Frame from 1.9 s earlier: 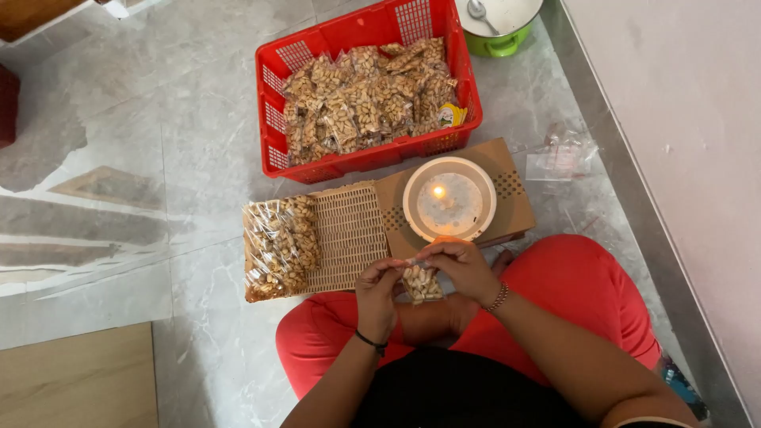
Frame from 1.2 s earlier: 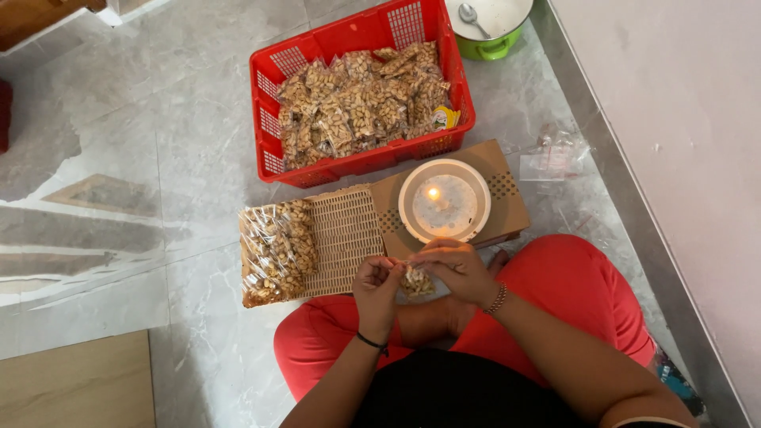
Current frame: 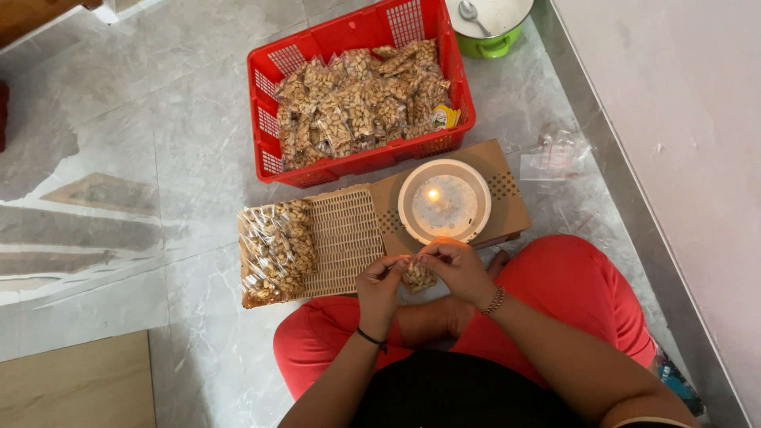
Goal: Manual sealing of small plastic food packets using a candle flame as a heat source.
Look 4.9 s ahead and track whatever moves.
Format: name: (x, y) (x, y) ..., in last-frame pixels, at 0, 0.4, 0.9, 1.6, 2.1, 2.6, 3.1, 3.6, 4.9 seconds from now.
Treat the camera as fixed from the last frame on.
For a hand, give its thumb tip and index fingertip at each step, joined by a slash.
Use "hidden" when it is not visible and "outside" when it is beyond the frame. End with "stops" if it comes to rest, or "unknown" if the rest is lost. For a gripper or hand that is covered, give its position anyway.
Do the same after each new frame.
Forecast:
small clear packet of nuts: (417, 275) (417, 269) (419, 255) (425, 230) (426, 227) (431, 223) (439, 222) (446, 223) (447, 223)
left hand: (407, 258)/(407, 258) (401, 255)/(393, 247) (403, 242)/(400, 246) (407, 217)/(407, 219) (406, 214)/(408, 216) (412, 211)/(412, 214) (419, 206)/(418, 209) (428, 203)/(426, 206) (429, 202)/(427, 206)
right hand: (419, 257)/(418, 262) (421, 251)/(423, 256) (424, 236)/(426, 240) (432, 209)/(434, 218) (434, 207)/(436, 215) (438, 203)/(438, 210) (446, 200)/(446, 204) stops

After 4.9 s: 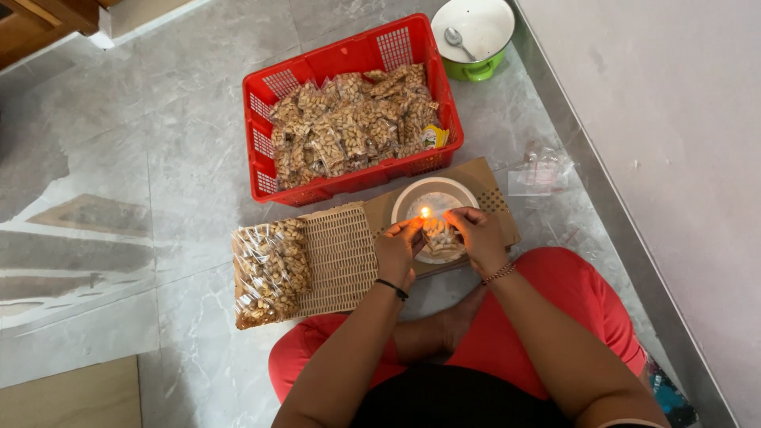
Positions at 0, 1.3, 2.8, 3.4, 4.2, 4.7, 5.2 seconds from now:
small clear packet of nuts: (441, 238) (375, 288) (379, 276) (381, 280) (384, 274) (385, 273) (377, 272)
left hand: (423, 218)/(421, 221) (369, 277)/(368, 269) (387, 284)/(376, 271) (387, 284)/(385, 277) (384, 281)/(379, 267) (391, 281)/(373, 263) (381, 279)/(378, 266)
right hand: (446, 216)/(445, 221) (382, 269)/(380, 275) (389, 292)/(391, 282) (395, 281)/(397, 277) (398, 281)/(399, 266) (397, 281)/(402, 273) (393, 282)/(393, 257)

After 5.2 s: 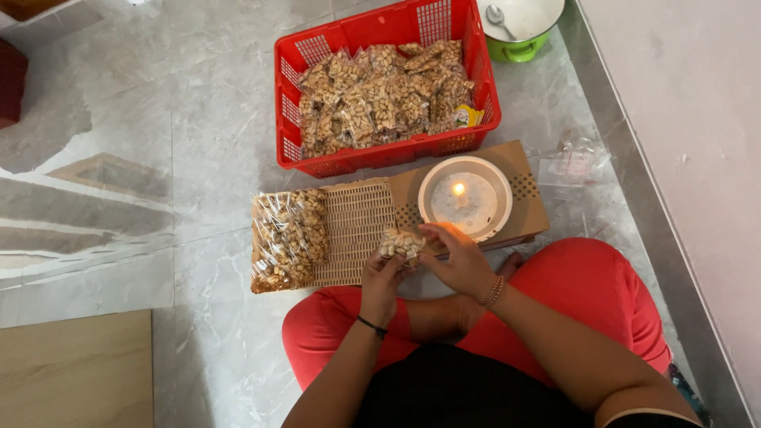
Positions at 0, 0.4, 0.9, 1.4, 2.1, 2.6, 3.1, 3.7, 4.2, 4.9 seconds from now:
small clear packet of nuts: (402, 245) (408, 250) (415, 245) (335, 122) hidden hidden hidden hidden hidden hidden
small clear packet of nuts: hidden hidden hidden hidden hidden (300, 242) (368, 248) (418, 250) (427, 253) (434, 253)
left hand: (404, 253)/(401, 241) (415, 256)/(413, 245) (418, 244)/(413, 243) (339, 150)/(330, 136) (302, 252)/(302, 241) (315, 251)/(314, 251) (362, 250)/(360, 252) (417, 262)/(410, 249) (419, 253)/(411, 243) (418, 245)/(416, 244)
right hand: (418, 256)/(421, 230) (421, 257)/(422, 255) (422, 254)/(425, 251) (417, 269)/(410, 259) (422, 274)/(414, 264) (418, 275)/(410, 265) (414, 268)/(409, 257) (434, 247)/(433, 249) (441, 240)/(437, 244) (448, 230)/(444, 236)

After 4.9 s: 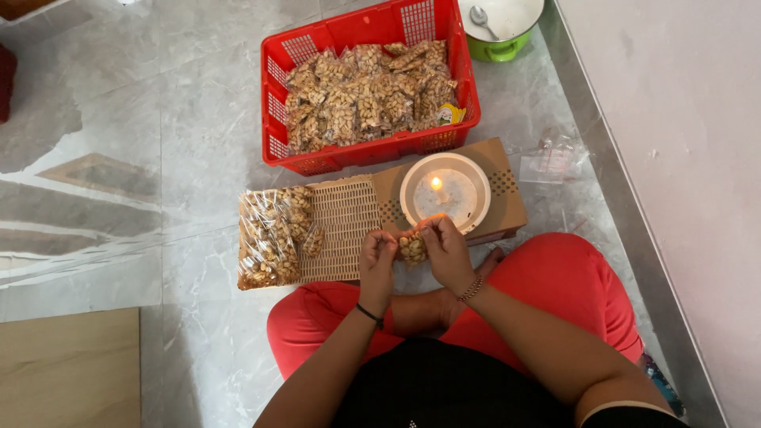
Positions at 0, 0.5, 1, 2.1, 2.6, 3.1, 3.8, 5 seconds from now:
small clear packet of nuts: (411, 247) (408, 248) (410, 259) (415, 264) (416, 266) (410, 260) (410, 253) (424, 234)
left hand: (396, 239)/(394, 238) (399, 237)/(397, 235) (397, 241)/(397, 239) (394, 245)/(395, 240) (399, 248)/(394, 252) (398, 247)/(388, 254) (401, 238)/(401, 238) (404, 228)/(403, 229)
right hand: (425, 225)/(421, 231) (418, 232)/(414, 231) (408, 241)/(408, 238) (418, 244)/(414, 238) (418, 243)/(416, 247) (420, 237)/(413, 237) (414, 240)/(414, 241) (434, 213)/(430, 219)

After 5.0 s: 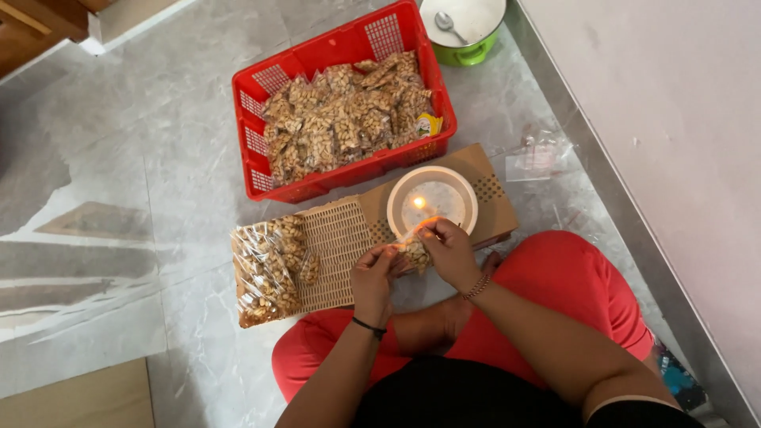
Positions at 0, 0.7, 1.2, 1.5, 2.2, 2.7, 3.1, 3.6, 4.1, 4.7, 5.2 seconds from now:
small clear packet of nuts: (415, 251) (417, 241) (421, 236) (424, 233) (435, 227) (439, 227) (440, 228) (439, 229) (421, 238) (391, 272) (378, 287)
left hand: (394, 247)/(394, 248) (395, 231)/(396, 232) (400, 226)/(401, 228) (402, 223)/(404, 225) (414, 216)/(414, 216) (420, 217)/(419, 216) (422, 214)/(421, 214) (419, 215)/(419, 214) (406, 226)/(404, 224) (372, 261)/(363, 244) (366, 279)/(354, 261)
right hand: (422, 229)/(418, 235) (422, 219)/(423, 227) (425, 212)/(423, 220) (431, 210)/(426, 215) (443, 205)/(436, 210) (447, 205)/(440, 211) (451, 206)/(446, 215) (447, 206)/(442, 213) (427, 218)/(423, 225) (399, 250)/(396, 254) (380, 272)/(378, 271)

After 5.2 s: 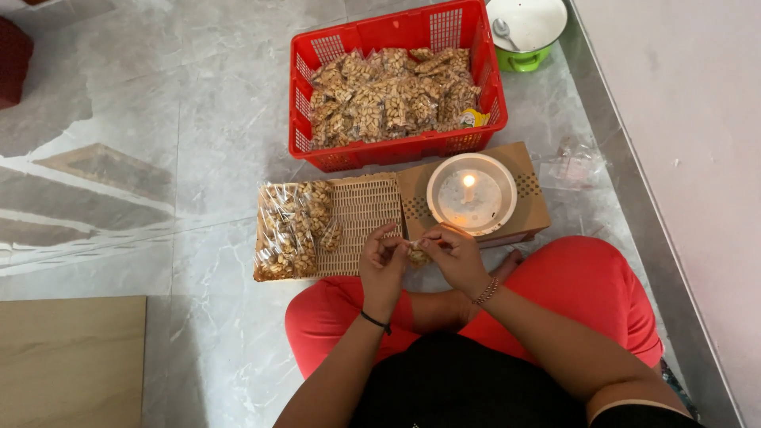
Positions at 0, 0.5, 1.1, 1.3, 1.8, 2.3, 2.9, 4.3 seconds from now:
small clear packet of nuts: (416, 252) (402, 255) (403, 239) (408, 241) (412, 245) (416, 239) (410, 243) (412, 246)
left hand: (405, 243)/(396, 224) (392, 243)/(392, 238) (402, 245)/(397, 234) (410, 249)/(404, 239) (414, 248)/(410, 241) stops
right hand: (421, 238)/(418, 237) (409, 255)/(413, 242) (416, 251)/(418, 236) (420, 251)/(422, 245) (421, 252)/(424, 246) (419, 251)/(427, 241) (424, 252)/(423, 239) (427, 249)/(426, 243)

